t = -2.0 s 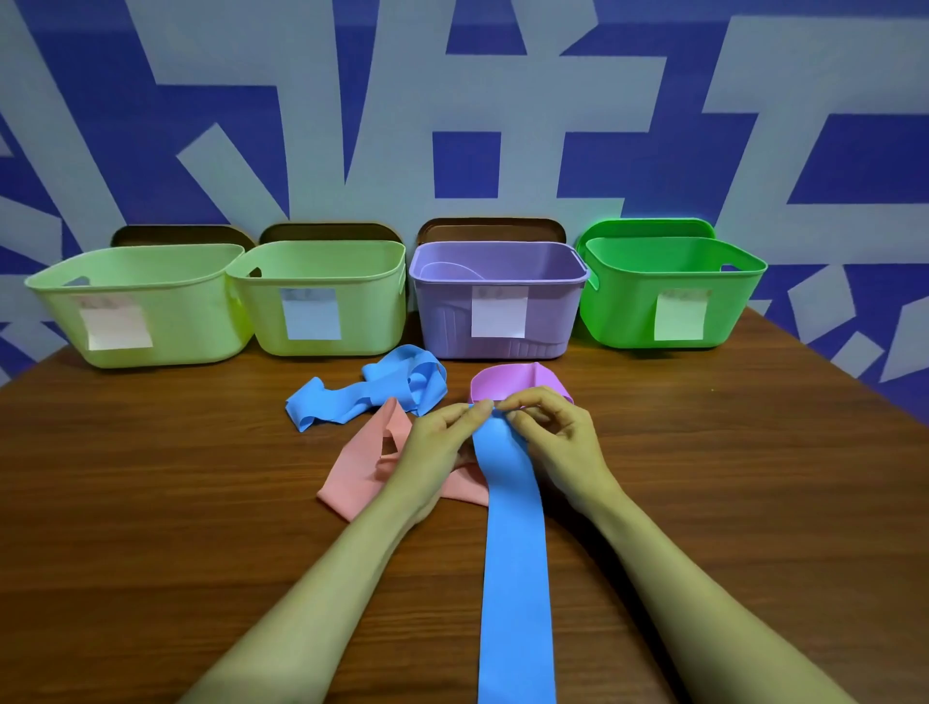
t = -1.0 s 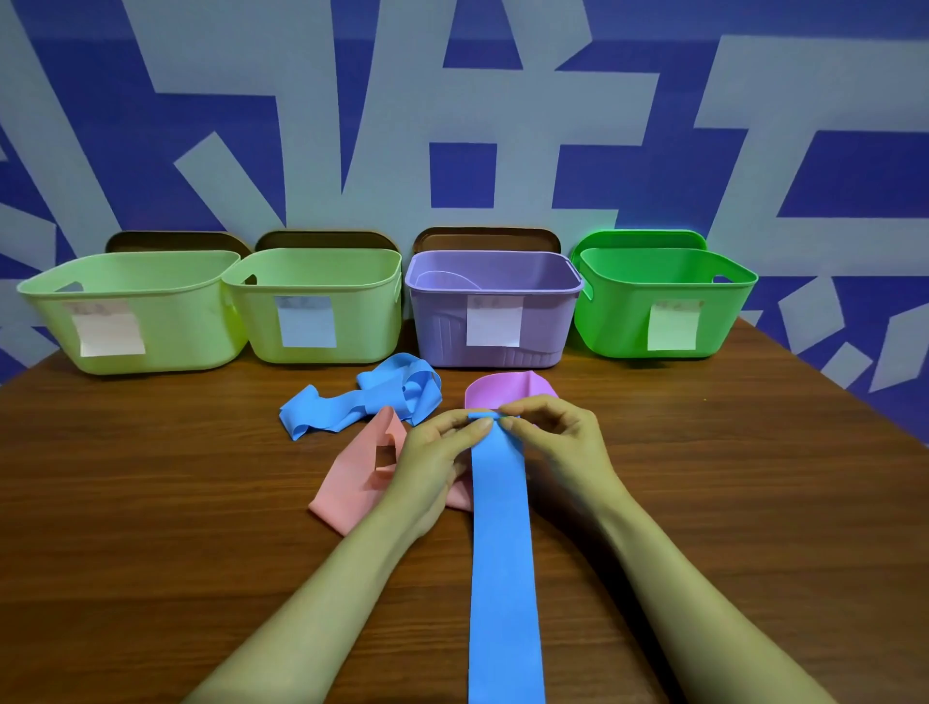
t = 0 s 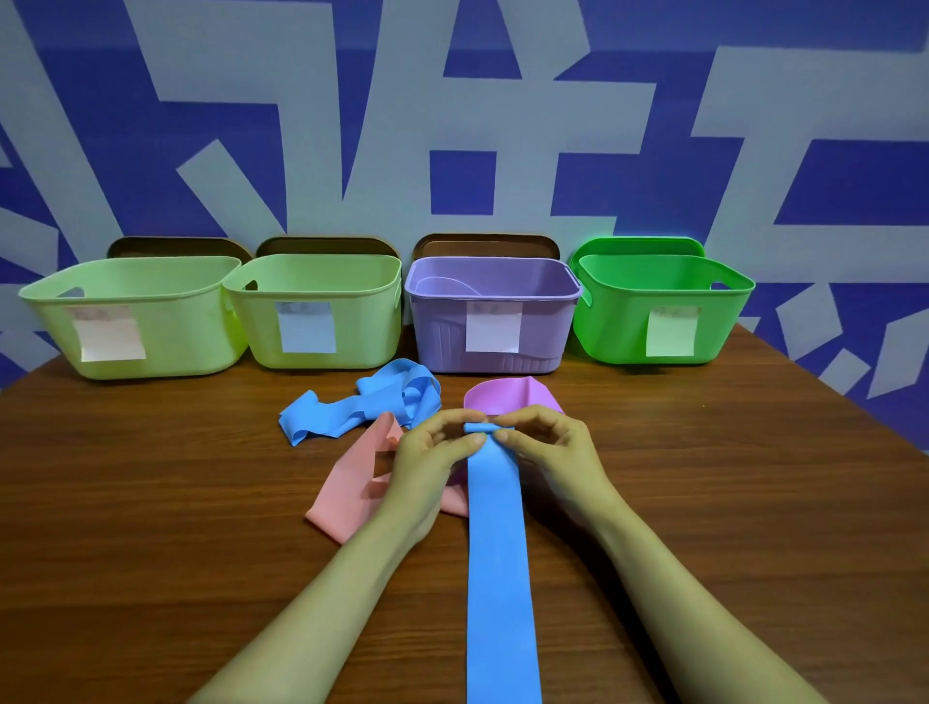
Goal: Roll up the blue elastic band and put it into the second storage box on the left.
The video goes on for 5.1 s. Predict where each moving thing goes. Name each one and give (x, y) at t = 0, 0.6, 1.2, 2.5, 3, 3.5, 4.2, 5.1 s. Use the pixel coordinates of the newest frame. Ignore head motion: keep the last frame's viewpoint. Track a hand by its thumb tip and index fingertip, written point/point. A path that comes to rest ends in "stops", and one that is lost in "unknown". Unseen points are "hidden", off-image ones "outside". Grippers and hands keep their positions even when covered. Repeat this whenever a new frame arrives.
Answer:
blue elastic band: (498, 554) (495, 552) (490, 548) (495, 546) (497, 544) (495, 530) (497, 513) (489, 500)

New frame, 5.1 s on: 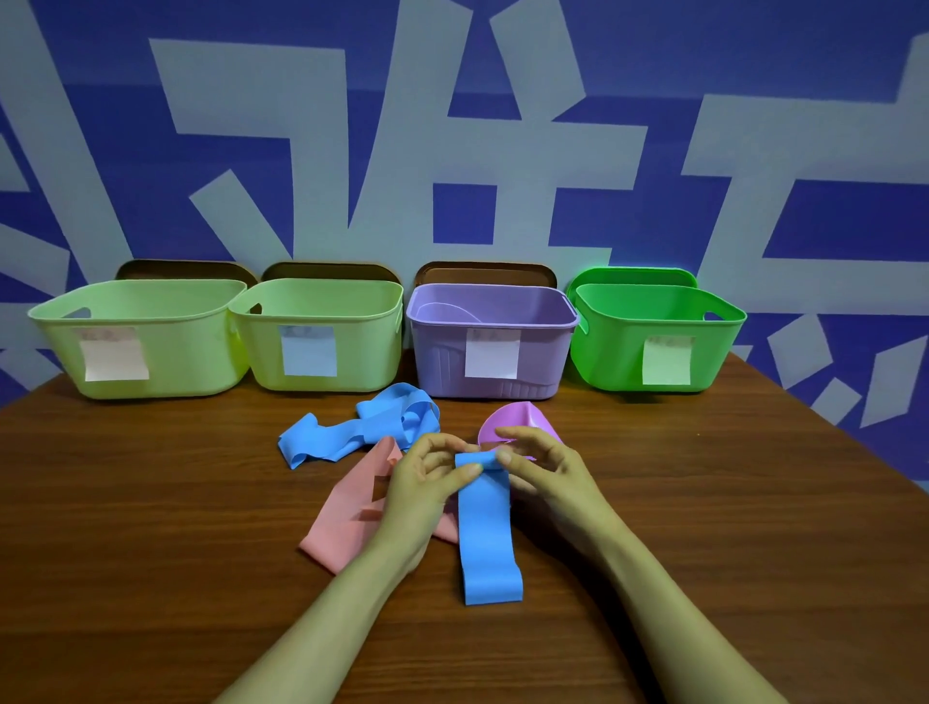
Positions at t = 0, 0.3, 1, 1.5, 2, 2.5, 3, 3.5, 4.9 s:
blue elastic band: (486, 525) (489, 516) (486, 507) (491, 494) (491, 492) (489, 480) (490, 472) (489, 468) (488, 455)
right hand: (495, 454)/(493, 436) (499, 455)/(497, 452) (491, 468)/(492, 434) (499, 462)/(499, 451) (495, 480)/(492, 452) (497, 462)/(496, 455) (498, 478)/(495, 454) (497, 449)/(493, 443) (499, 457)/(507, 439)

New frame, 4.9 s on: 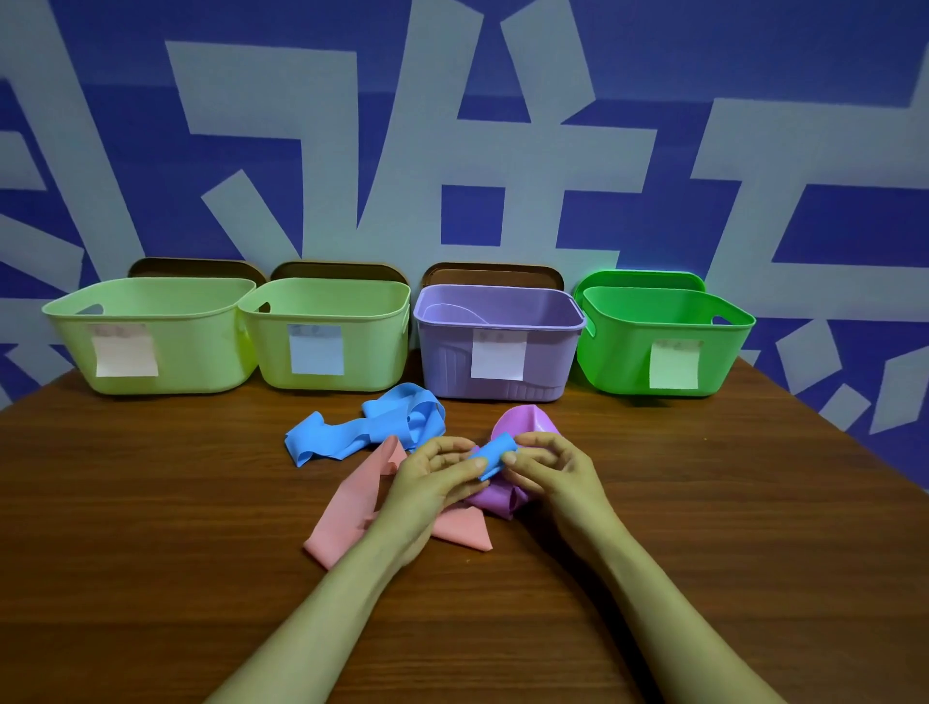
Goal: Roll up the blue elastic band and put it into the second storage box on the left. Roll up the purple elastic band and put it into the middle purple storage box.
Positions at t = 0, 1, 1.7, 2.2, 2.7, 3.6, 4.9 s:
blue elastic band: (493, 456) (441, 253) (313, 237) (299, 330) (297, 333) (280, 234) hidden
purple elastic band: (518, 440) (518, 440) (518, 440) (518, 440) (518, 440) (518, 440) (511, 483)
left hand: (483, 461)/(479, 446) (432, 292)/(437, 287) (316, 256)/(316, 257) (302, 318)/(307, 307) (299, 316)/(303, 310) (362, 215)/(366, 214) (461, 454)/(463, 465)
right hand: (505, 458)/(512, 440) (458, 281)/(462, 264) (322, 255)/(326, 255) (305, 345)/(311, 341) (313, 353)/(310, 346) (426, 208)/(422, 202) (566, 444)/(570, 429)

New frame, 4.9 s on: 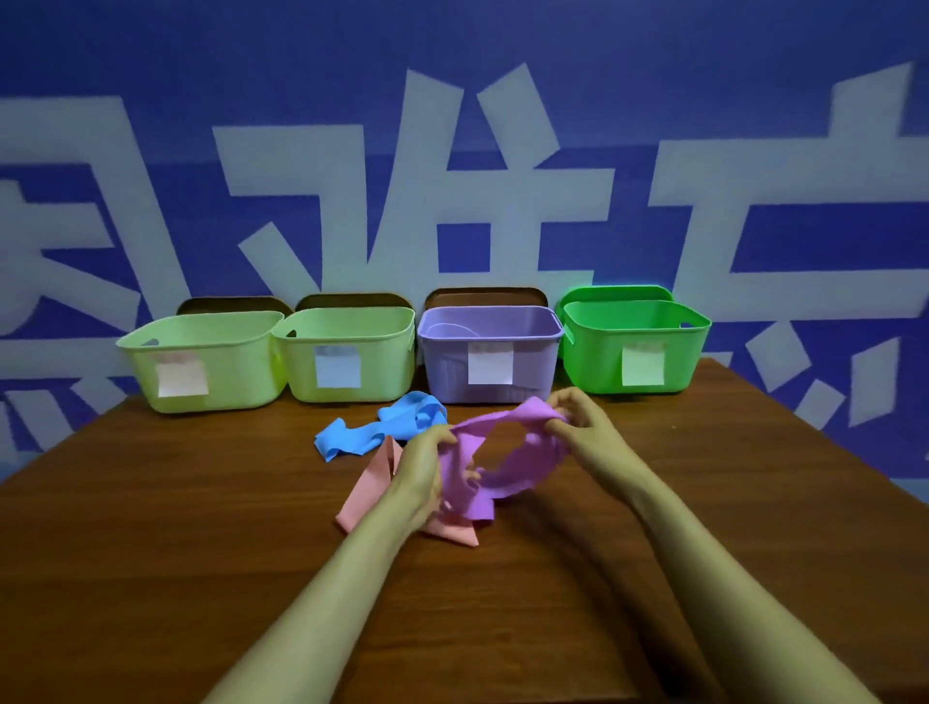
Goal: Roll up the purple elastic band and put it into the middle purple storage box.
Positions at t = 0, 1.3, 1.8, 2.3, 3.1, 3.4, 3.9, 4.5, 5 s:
purple elastic band: (498, 457) (494, 437) (510, 355) (531, 389) (528, 551) (529, 539) (522, 538) (522, 534) (521, 530)
left hand: (457, 436)/(458, 443) (494, 323)/(483, 278) (511, 450)/(516, 443) (529, 388)/(532, 379) (496, 449)/(488, 442) (505, 441)/(505, 438) (500, 438)/(498, 434) (501, 433)/(503, 431) (499, 432)/(504, 428)
right hand: (541, 425)/(542, 412) (510, 310)/(505, 305) (537, 228)/(528, 223) (539, 245)/(532, 247) (506, 442)/(508, 441) (513, 435)/(513, 436) (512, 435)/(507, 424) stops

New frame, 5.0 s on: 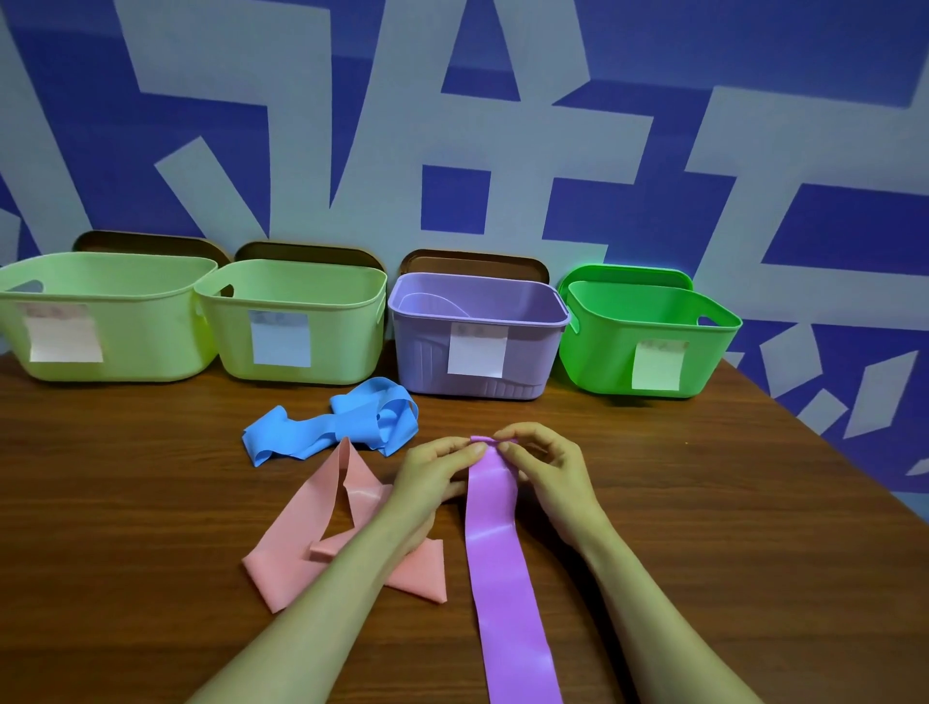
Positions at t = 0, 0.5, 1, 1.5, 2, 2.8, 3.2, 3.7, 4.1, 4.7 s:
left hand: (483, 447)/(490, 440) (483, 444)/(487, 443) (487, 444)/(493, 438) (481, 451)/(476, 428) (490, 445)/(493, 438) (501, 463)/(490, 442) (498, 467)/(491, 449) (491, 454)/(491, 447) (489, 457)/(490, 444) (498, 464)/(482, 444)

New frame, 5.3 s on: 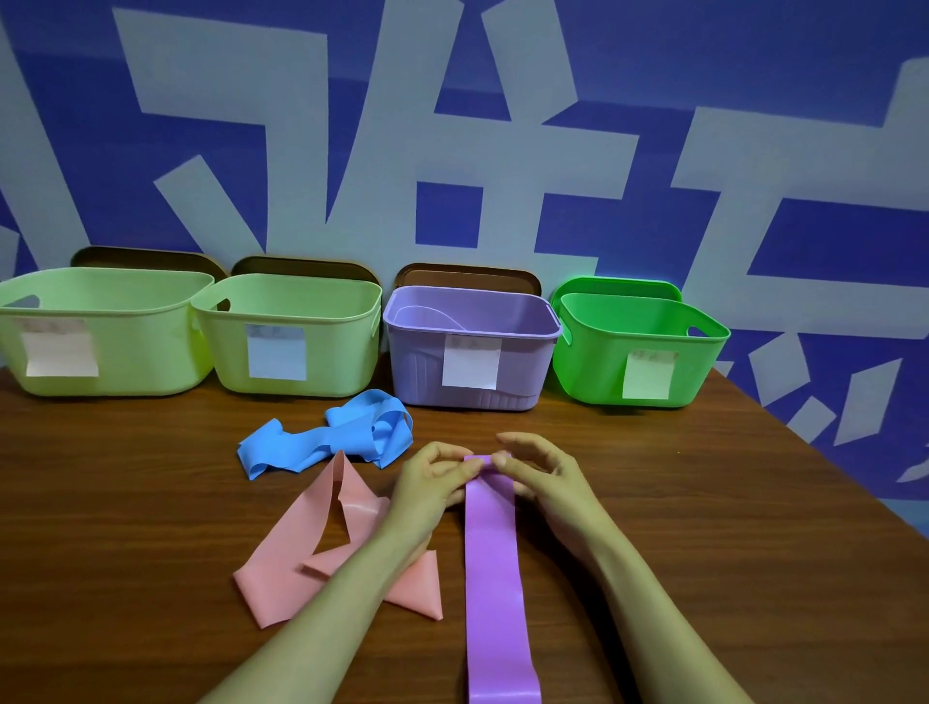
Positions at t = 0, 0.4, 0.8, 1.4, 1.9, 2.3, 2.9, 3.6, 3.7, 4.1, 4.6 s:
purple elastic band: (493, 572) (497, 562) (497, 559) (495, 544) (497, 532) (491, 527) (489, 511) (487, 505) (487, 502) (491, 492) (489, 481)
left hand: (481, 461)/(473, 456) (493, 475)/(476, 453) (489, 474)/(475, 454) (481, 475)/(474, 456) (491, 477)/(476, 452) (483, 463)/(476, 456) (488, 477)/(469, 447) (480, 460)/(470, 453) (480, 463)/(470, 453) (484, 467)/(469, 442) (478, 449)/(474, 447)
right hand: (494, 461)/(493, 442) (503, 453)/(499, 457) (498, 472)/(497, 454) (495, 459)/(489, 455) (499, 464)/(497, 449) (495, 480)/(493, 455) (497, 464)/(495, 455) (493, 484)/(492, 453) (491, 472)/(491, 449) (500, 457)/(497, 454) (496, 475)/(498, 446)

